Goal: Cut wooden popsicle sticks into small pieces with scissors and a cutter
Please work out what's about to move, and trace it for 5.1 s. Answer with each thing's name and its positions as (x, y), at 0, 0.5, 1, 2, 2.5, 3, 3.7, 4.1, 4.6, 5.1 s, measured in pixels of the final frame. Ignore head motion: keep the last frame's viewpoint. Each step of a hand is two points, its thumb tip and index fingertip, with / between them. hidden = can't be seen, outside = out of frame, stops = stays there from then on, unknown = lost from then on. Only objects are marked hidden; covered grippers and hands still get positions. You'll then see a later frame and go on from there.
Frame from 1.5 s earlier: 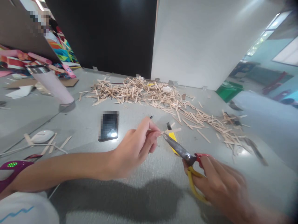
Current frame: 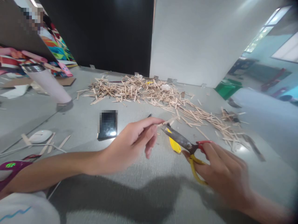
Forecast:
scissors with yellow and red handles: (191, 149) (192, 150) (192, 151) (193, 150) (201, 169) (203, 172) (203, 174) (199, 178) (197, 181) (196, 181)
wooden popsicle stick: (163, 124) (163, 121) (164, 126) (165, 124) (160, 123) (158, 129) (157, 129) (156, 133) (154, 146) (152, 149)
left hand: (156, 127)/(166, 128) (152, 129)/(153, 131) (151, 134)/(154, 138) (151, 132)/(155, 134) (153, 127)/(155, 124) (156, 130)/(157, 129) (160, 131)/(157, 121) (155, 128)/(165, 118) (160, 132)/(173, 122) (161, 134)/(176, 127)
right hand: (188, 150)/(199, 152) (190, 152)/(200, 153) (194, 153)/(201, 153) (196, 154)/(203, 158) (204, 189)/(203, 184) (206, 187)/(199, 188) (203, 187)/(200, 188) (196, 196)/(194, 188) (194, 192)/(195, 194) (184, 193)/(208, 207)

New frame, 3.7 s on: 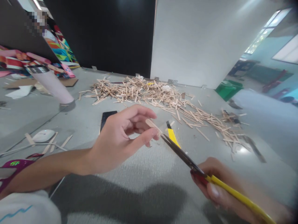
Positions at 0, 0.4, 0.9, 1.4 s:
scissors with yellow and red handles: (202, 174) (199, 178) (197, 181) (195, 181)
wooden popsicle stick: (157, 129) (156, 133) (154, 146) (153, 149)
left hand: (161, 131)/(158, 121) (156, 128)/(165, 118) (160, 132)/(173, 122) (162, 133)/(176, 127)
right hand: (202, 186)/(200, 187) (195, 195)/(194, 188) (193, 191)/(195, 193) (184, 192)/(207, 206)

